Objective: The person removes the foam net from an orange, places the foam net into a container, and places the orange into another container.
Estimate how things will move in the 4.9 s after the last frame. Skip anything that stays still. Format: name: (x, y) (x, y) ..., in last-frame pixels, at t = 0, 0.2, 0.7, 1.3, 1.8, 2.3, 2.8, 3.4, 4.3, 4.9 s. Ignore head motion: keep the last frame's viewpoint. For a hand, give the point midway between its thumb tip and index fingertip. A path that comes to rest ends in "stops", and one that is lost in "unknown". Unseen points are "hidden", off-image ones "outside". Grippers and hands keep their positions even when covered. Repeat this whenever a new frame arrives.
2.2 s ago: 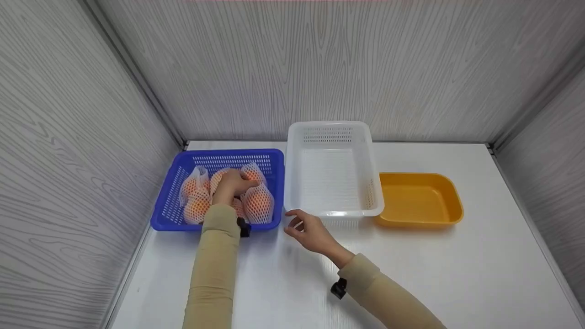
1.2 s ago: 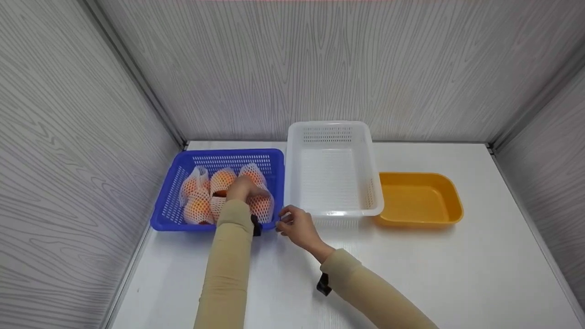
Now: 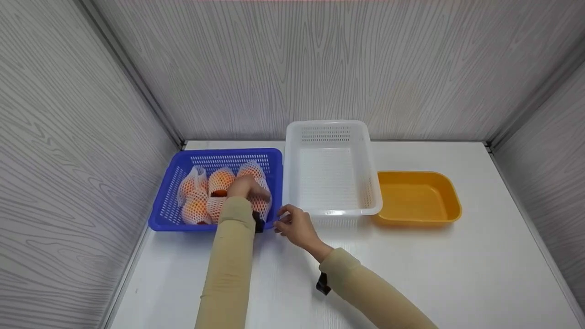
orange: (258, 203) (256, 199) (257, 179) (284, 175) (307, 189) (322, 206) (330, 227) (330, 242) (329, 254) (329, 254)
white foam net: (259, 205) (257, 200) (259, 181) (284, 178) (308, 191) (322, 208) (330, 231) (330, 246) (329, 254) (329, 253)
left hand: (260, 190) (255, 177) (255, 162) (280, 165) (304, 181) (316, 197) (324, 221) (324, 237) (324, 242) (322, 242)
right hand: (272, 216) (272, 216) (276, 215) (307, 196) (322, 192) (335, 203) (338, 219) (331, 232) (330, 240) (328, 240)

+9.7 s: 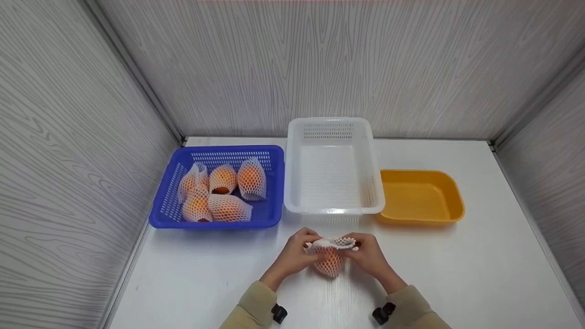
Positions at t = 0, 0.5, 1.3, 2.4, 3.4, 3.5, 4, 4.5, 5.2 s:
white foam net: (330, 255) (332, 251) (336, 244) (372, 214) (423, 193) stops
left hand: (324, 245) (322, 240) (327, 243) (331, 253) stops
right hand: (333, 241) (332, 239) (336, 233) (371, 205) (426, 183) (427, 185) (430, 189) (420, 192) (415, 194)

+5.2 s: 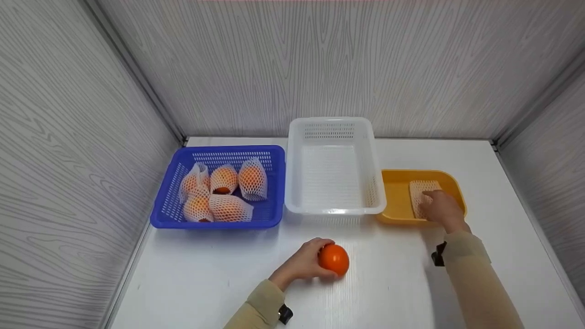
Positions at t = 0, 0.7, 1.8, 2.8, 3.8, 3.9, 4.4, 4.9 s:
orange: (334, 260) (334, 251) (325, 181) (317, 181) (317, 185) (315, 182) (313, 180) (322, 193)
left hand: (332, 254) (334, 246) (323, 175) (317, 174) (312, 178) (311, 174) (311, 165) (304, 160)
right hand: (417, 194) (406, 192) (379, 186) (376, 184) stops

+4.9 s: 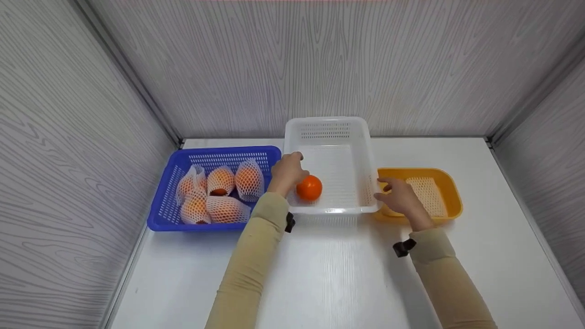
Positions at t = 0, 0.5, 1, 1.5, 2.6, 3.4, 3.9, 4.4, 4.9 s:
orange: (249, 179) (249, 179) (249, 179) (249, 179) (249, 183) (255, 190) (255, 192) (248, 187) (254, 174)
white foam net: (250, 180) (250, 180) (250, 180) (250, 180) (251, 184) (257, 190) (257, 192) (250, 187) (256, 175)
left hand: (301, 161) (281, 169) (248, 174) (241, 173) (247, 172) (249, 176) (249, 175) (249, 169) (254, 160)
right hand: (372, 182) (362, 182) (337, 192) (312, 201) (279, 217) (272, 216) (273, 216) (273, 215) (285, 218)

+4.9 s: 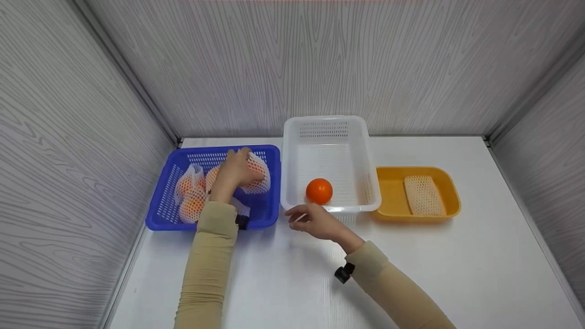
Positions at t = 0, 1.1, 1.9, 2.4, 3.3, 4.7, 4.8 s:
orange: (253, 173) (299, 198) (324, 208) (333, 232) (332, 245) stops
white foam net: (255, 174) (299, 200) (324, 209) (333, 234) (332, 247) stops
left hand: (253, 158) (299, 190) (323, 200) (326, 226) (323, 239) stops
right hand: (284, 216) (324, 203) (331, 205) (337, 224) (333, 235) stops

